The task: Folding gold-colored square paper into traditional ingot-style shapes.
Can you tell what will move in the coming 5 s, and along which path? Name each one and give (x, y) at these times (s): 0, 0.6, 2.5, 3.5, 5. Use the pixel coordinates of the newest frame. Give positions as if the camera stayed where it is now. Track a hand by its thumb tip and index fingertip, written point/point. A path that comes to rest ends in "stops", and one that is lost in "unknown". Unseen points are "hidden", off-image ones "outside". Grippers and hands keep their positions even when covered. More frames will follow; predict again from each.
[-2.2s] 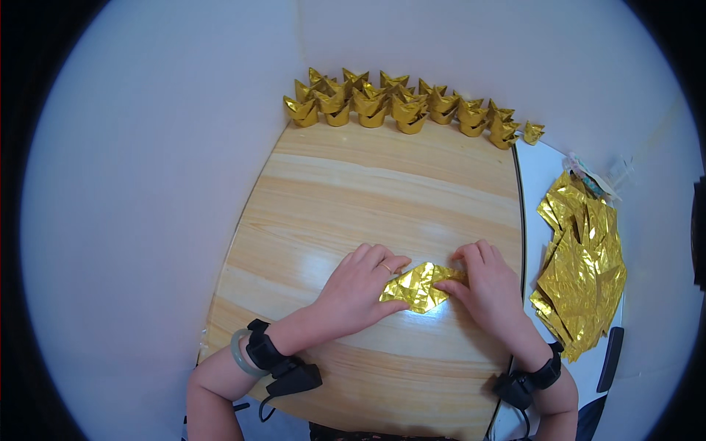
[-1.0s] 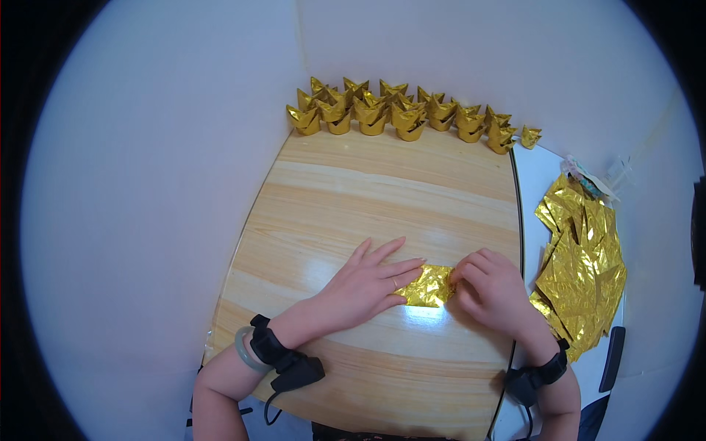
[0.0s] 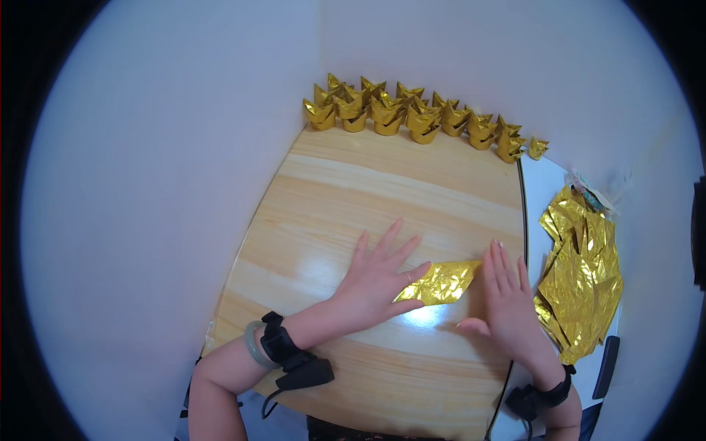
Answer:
gold foil paper piece: (439, 282) (437, 285) (440, 327) (441, 329) (452, 311)
left hand: (417, 305)/(428, 267) (407, 301)/(421, 269) (418, 332)/(424, 322) (401, 347)/(427, 327) (409, 333)/(436, 317)
right hand: (450, 330)/(484, 258) (431, 344)/(460, 272) (456, 323)/(464, 311) (454, 323)/(464, 313) (454, 298)/(478, 285)

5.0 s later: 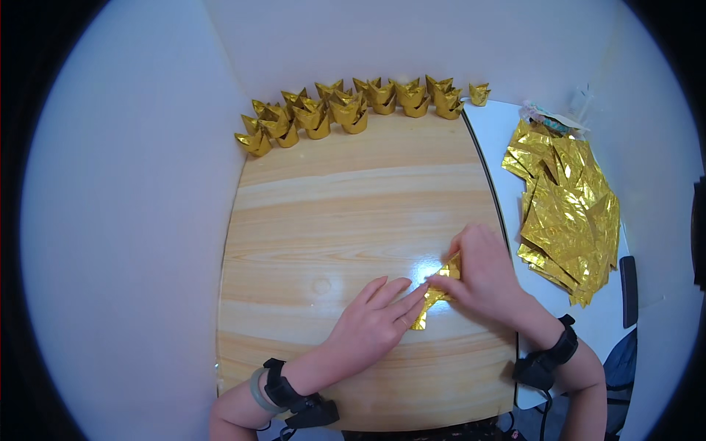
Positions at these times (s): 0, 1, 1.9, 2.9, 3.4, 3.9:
gold foil paper piece: (437, 289) (414, 288) (416, 286) stops
left hand: (401, 323)/(422, 300) (406, 302)/(412, 283) (412, 310)/(418, 283) (421, 307)/(420, 281) (418, 318)/(421, 283) (403, 310)/(422, 282)
right hand: (436, 275)/(457, 254) (442, 321)/(441, 306) (452, 339)/(429, 320) (464, 334)/(443, 306) (458, 317)/(430, 299) (457, 310)/(432, 307)

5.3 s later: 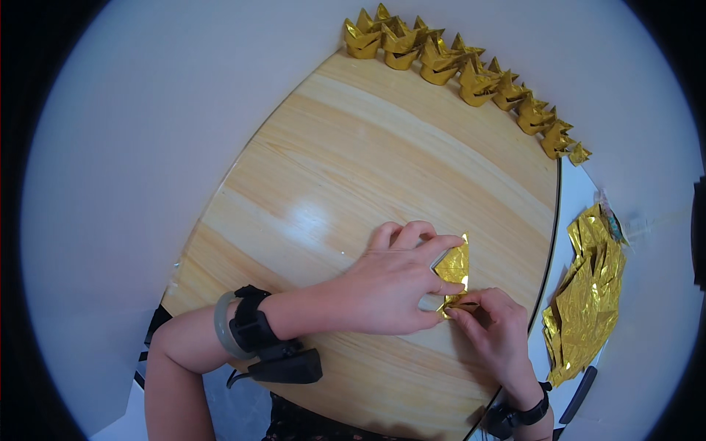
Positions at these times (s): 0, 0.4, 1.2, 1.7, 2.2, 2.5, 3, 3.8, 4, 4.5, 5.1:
gold foil paper piece: (456, 276) (457, 276) (457, 276) (453, 278) (453, 278) (452, 276) (448, 304) (448, 305) (448, 306) (449, 304) (447, 297)
left hand: (424, 314)/(456, 294) (430, 317)/(456, 294) (437, 314)/(474, 279) (428, 318)/(452, 298) (437, 313)/(456, 294) (441, 312)/(458, 292) (440, 303)/(450, 293) (441, 302)/(452, 294) (436, 302)/(455, 294) (434, 298)/(460, 298) (426, 299)/(453, 306)
right hand: (451, 315)/(462, 304) (454, 311)/(473, 296) (455, 305)/(479, 293) (458, 333)/(462, 312) (423, 360)/(448, 318) (412, 364)/(446, 319) (450, 329)/(464, 310) (464, 322)/(472, 303) (465, 327)/(470, 312) (459, 330)/(464, 311) (438, 352)/(457, 320)

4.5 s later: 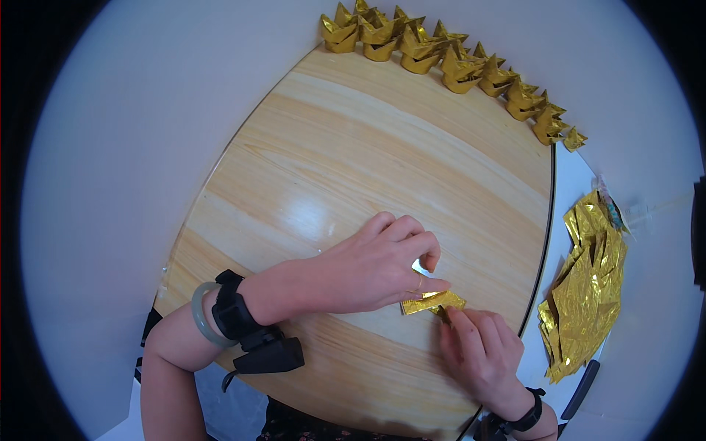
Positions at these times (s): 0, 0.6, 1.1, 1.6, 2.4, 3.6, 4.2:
left hand: (420, 294)/(448, 293) (412, 295)/(441, 302) (411, 293)/(441, 301) (418, 301)/(443, 298) (441, 301)/(444, 285) (413, 306)/(426, 275) (409, 314)/(427, 275)
right hand: (449, 326)/(452, 307) (428, 349)/(446, 316) (410, 393)/(450, 311) (454, 320)/(469, 287) (453, 302)/(458, 292) (452, 328)/(436, 316) (445, 302)/(453, 294)

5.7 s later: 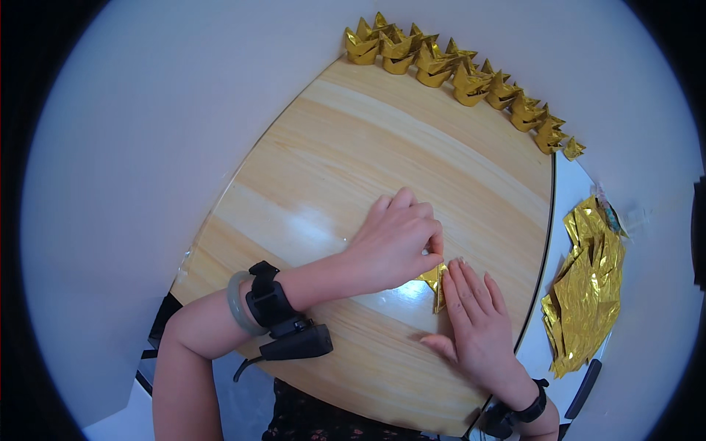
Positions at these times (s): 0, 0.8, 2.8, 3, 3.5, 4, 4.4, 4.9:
gold foil paper piece: (436, 281) (437, 284) (437, 287) (438, 288) (443, 293) (445, 268) (451, 253) (447, 253)
left hand: (435, 260)/(428, 256) (425, 264)/(419, 260) (428, 293)/(433, 269) (430, 294)/(436, 271) (440, 292)/(441, 281) (441, 256)/(439, 254) (439, 237)/(438, 230) (436, 248)/(434, 240)
right hand: (423, 335)/(445, 276) (464, 356)/(458, 312) (458, 309)/(454, 284) (452, 301)/(467, 274) (457, 288)/(468, 277) (465, 256)/(462, 277) (472, 244)/(461, 261) (463, 254)/(456, 256)

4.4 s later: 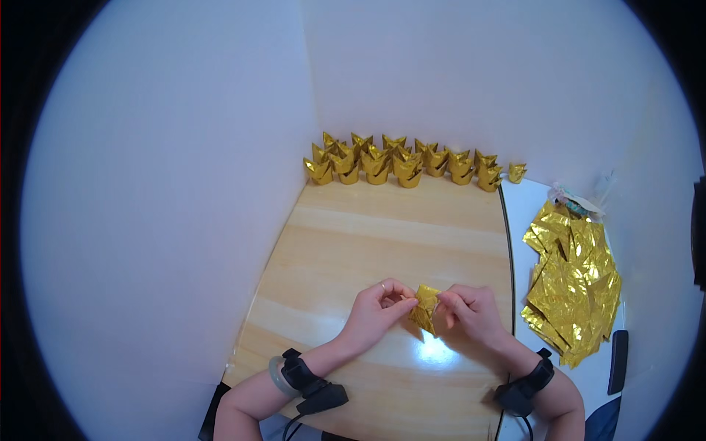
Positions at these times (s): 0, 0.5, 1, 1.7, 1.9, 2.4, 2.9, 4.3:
left hand: (413, 300)/(412, 295) (414, 308)/(411, 303) (412, 307)/(409, 298) (409, 308)/(405, 295) (409, 308)/(409, 295) (408, 300)/(412, 293) (412, 315)/(418, 305) (412, 309)/(422, 308)
right hand: (438, 296)/(437, 311) (434, 306)/(433, 309) (433, 306)/(435, 308) (434, 316)/(428, 303) (432, 316)/(430, 306) (441, 298)/(422, 300) (437, 309)/(429, 316) (443, 297)/(427, 291)

